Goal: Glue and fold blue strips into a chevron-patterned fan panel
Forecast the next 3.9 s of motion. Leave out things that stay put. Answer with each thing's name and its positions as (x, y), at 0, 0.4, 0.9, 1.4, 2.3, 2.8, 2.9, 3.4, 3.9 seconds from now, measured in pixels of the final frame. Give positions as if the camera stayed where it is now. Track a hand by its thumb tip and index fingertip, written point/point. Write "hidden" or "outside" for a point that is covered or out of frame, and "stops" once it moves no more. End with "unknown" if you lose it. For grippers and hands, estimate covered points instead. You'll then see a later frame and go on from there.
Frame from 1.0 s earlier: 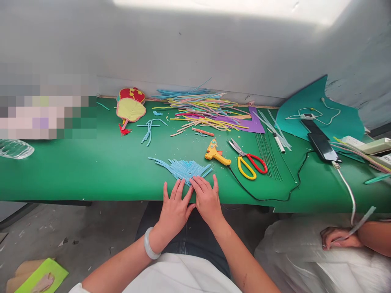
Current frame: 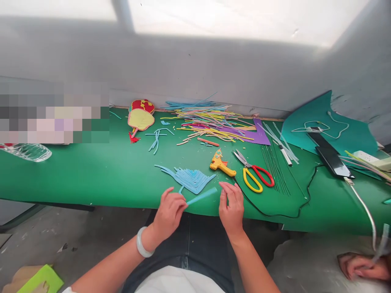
blue pipe cleaner strip: (188, 203) (151, 135) (160, 138) hidden hidden (161, 140) stops
blue pipe cleaner strip: hidden hidden hidden hidden (184, 136) (196, 195) (194, 197) (191, 193) (191, 194)
left hand: (182, 201)/(185, 204) (151, 139)/(149, 138) (167, 121)/(166, 118) unknown
right hand: (223, 192)/(218, 183) (214, 183)/(210, 176) (212, 183)/(208, 176) (213, 182)/(209, 176) (215, 183)/(211, 179) (210, 202)/(210, 193) (208, 202)/(207, 195) (204, 198)/(201, 193) (200, 202)/(196, 193)

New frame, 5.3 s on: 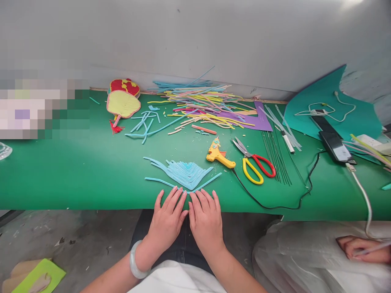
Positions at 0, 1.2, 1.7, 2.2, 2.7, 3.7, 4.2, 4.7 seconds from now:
blue pipe cleaner strip: (185, 191) (188, 191) (188, 191) (188, 190) (189, 191) (189, 198) (190, 197) (190, 191)

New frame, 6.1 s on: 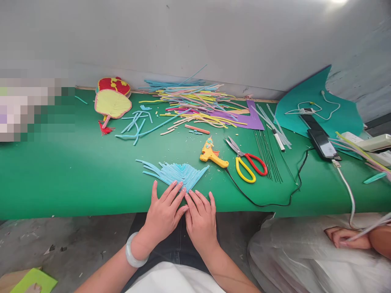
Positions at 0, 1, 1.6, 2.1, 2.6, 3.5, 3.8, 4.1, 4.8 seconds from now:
right hand: (189, 206)/(185, 194) (191, 195)/(192, 181) (197, 209)/(199, 195) (194, 211)/(195, 199) stops

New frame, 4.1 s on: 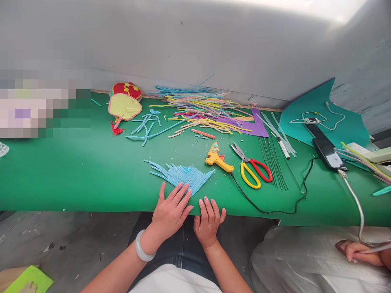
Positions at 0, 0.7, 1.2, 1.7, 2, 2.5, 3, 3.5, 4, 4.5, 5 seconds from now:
blue chevron fan panel: (187, 177) (187, 177) (187, 177) (187, 177) (187, 177) (187, 177) (187, 177) (187, 177) (185, 175) (181, 171) (182, 169)
left hand: (191, 205)/(193, 193) (191, 205)/(193, 193) (191, 204)/(192, 188) (191, 204)/(193, 188) (190, 204)/(191, 186) (187, 202)/(192, 186) (189, 203)/(194, 190) (189, 203)/(194, 191) (193, 204)/(195, 190) (191, 196)/(193, 182) (190, 196)/(193, 183)
right hand: (198, 214)/(201, 200) (198, 214)/(201, 201) (198, 214)/(201, 200) (199, 215)/(201, 200) (198, 211)/(195, 197) (195, 195)/(192, 192) (204, 189)/(201, 183) (207, 188)/(204, 186) (203, 185)/(201, 181) (206, 173)/(204, 169) (220, 163)/(222, 154)

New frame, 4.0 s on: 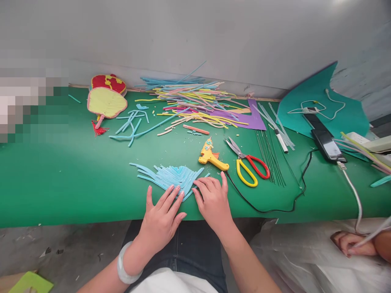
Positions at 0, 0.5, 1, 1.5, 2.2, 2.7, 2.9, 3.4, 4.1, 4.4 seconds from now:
yellow hot glue gun: (210, 155) (210, 155) (210, 155) (241, 157) (215, 178) (213, 176) (212, 176) (212, 177) stops
left hand: (184, 210)/(186, 194) (182, 201)/(184, 185) stops
right hand: (195, 187)/(193, 184) (198, 174)/(196, 169) (214, 161)/(216, 152) (230, 163)/(229, 164) (208, 175)/(203, 188) (206, 174)/(202, 187) (206, 174)/(202, 187) (205, 175)/(202, 189) (204, 176)/(202, 191) (203, 177)/(202, 193)

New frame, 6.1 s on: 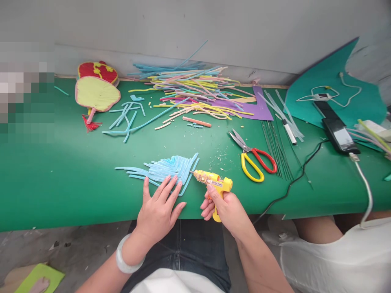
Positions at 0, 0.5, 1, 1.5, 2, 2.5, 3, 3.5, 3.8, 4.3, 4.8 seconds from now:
yellow hot glue gun: (215, 182) (215, 184) (214, 186) (214, 189) (213, 191) (213, 193) (212, 194) (214, 192) (218, 184) (216, 174) (215, 176)
right hand: (206, 182)/(205, 199) (206, 184)/(206, 201) (205, 188)/(205, 204) (206, 190)/(205, 206) (205, 193)/(205, 210) (204, 195)/(205, 213) (203, 196)/(205, 214) (205, 194)/(205, 211) (208, 185)/(207, 201) (206, 173)/(207, 189) (204, 176)/(206, 192)

